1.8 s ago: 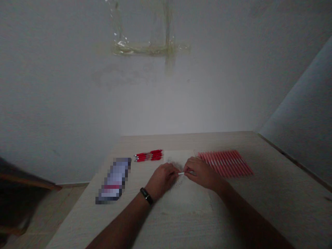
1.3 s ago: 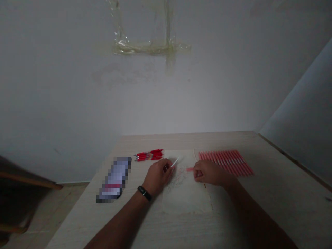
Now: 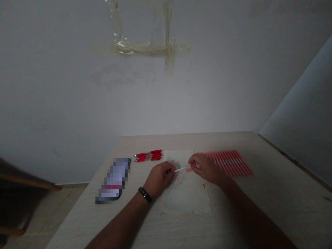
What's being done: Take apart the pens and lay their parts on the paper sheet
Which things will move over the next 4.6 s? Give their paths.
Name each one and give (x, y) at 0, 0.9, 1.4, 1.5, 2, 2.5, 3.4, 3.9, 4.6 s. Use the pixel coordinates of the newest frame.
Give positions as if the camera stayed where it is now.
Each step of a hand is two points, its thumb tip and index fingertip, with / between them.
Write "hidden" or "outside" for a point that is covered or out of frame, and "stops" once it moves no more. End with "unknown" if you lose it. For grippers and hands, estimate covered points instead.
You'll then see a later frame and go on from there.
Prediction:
pink pen: (179, 169) (178, 167) (181, 166) (181, 166) (175, 171) (172, 169) (180, 163) (180, 168) (180, 167)
left hand: (173, 173)/(176, 173) (173, 171)/(174, 172) (172, 171)/(174, 171) (172, 171)/(174, 171) (178, 171)/(179, 164) (173, 166)/(172, 163) (175, 167)/(177, 166) (175, 172)/(180, 169) (175, 170)/(179, 168)
right hand: (192, 167)/(191, 166) (193, 168)/(193, 169) (194, 163)/(193, 162) (193, 164)/(193, 163) (179, 176)/(177, 173) (184, 170)/(183, 168) (194, 164)/(190, 164) (188, 168)/(184, 168) (187, 167)/(189, 168)

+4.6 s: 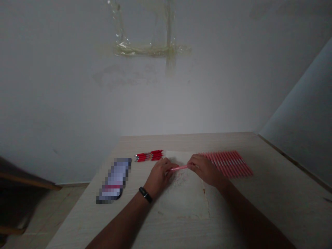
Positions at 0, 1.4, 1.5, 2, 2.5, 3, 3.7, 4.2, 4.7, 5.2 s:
pink pen: (180, 167) (181, 167) (173, 163) (169, 163) (169, 163) (171, 164) (186, 165) (194, 159) (195, 162) (195, 154)
left hand: (175, 171)/(179, 168) (177, 171)/(177, 170) (177, 169)/(175, 169) (176, 167)/(173, 165) (175, 167)/(172, 165) (177, 169)/(174, 166) (183, 180)/(183, 172) (178, 186)/(181, 174) stops
right hand: (188, 167)/(190, 168) (186, 165)/(186, 167) (186, 168)/(185, 166) (186, 171)/(183, 170) (187, 171)/(183, 169) (185, 174)/(184, 170) (187, 164)/(188, 168) (194, 157)/(195, 161) (195, 157)/(197, 163) (196, 155)/(197, 155)

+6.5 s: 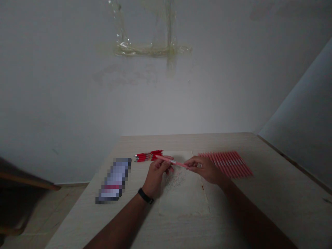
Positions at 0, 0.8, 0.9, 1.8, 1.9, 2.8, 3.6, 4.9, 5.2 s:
pink pen: (173, 162) (173, 162) (173, 162) (198, 149) (210, 145) (249, 164) hidden (248, 164) (248, 164)
red pen with clear barrel: (147, 159) (147, 159) (147, 159) (147, 159) (147, 159) (147, 159) (147, 159) (150, 165) (152, 164)
left hand: (171, 161)/(173, 160) (172, 161)/(174, 160) (172, 161)/(174, 160) (181, 182)/(183, 176) (181, 185)/(184, 178) (182, 183)/(185, 178) (178, 178)/(181, 174) (153, 167)/(158, 168) (158, 164)/(160, 163)
right hand: (188, 169)/(185, 165) (188, 169)/(185, 166) (187, 171)/(184, 167) (203, 158)/(204, 158) (216, 153)/(217, 153) (251, 164)/(250, 165) (229, 158)/(229, 158) (187, 169)/(187, 171) (186, 168)/(187, 171)

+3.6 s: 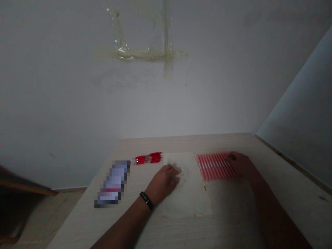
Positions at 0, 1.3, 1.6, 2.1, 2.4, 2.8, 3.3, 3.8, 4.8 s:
red pen with clear barrel: (148, 161) (149, 167) (152, 166) (161, 160) (174, 164) (176, 173) (177, 171) (178, 172) (175, 171)
left hand: (178, 180)/(180, 176) (153, 169)/(158, 170) (157, 166)/(159, 166) (160, 163)/(158, 162) (164, 169)/(164, 168) (176, 175)/(177, 174) (176, 174)/(177, 174) (177, 174)/(179, 177) (176, 174)/(176, 173)
right hand: (228, 158)/(227, 159) (186, 170)/(186, 173) (185, 169)/(186, 173) (185, 169)/(182, 162) (186, 164)/(184, 162) (179, 174)/(180, 176) (181, 171)/(181, 176) (182, 172)/(184, 177) (182, 170)/(182, 174)

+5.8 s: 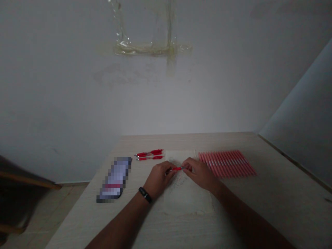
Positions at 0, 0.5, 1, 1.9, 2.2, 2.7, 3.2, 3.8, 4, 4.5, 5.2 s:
right hand: (184, 170)/(183, 168) (183, 171)/(183, 168) (186, 168)/(184, 167) (199, 165)/(193, 165) (190, 167)/(189, 167) (192, 164)/(192, 166) (194, 166)/(194, 167) (193, 168)/(193, 168) (196, 166)/(193, 166) (199, 167)/(194, 167) (186, 174)/(184, 172)

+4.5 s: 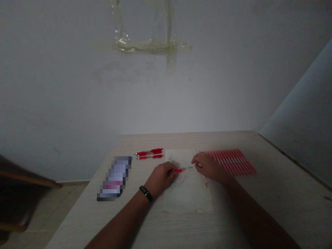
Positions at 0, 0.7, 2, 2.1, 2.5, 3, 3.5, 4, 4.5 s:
right hand: (199, 166)/(194, 165) (186, 173)/(184, 171) (183, 173)/(184, 168) (184, 171)/(184, 169) (183, 172)/(184, 175) (183, 174)/(186, 177) (183, 176)/(187, 175) (184, 170)/(186, 170) (184, 171)/(185, 166)

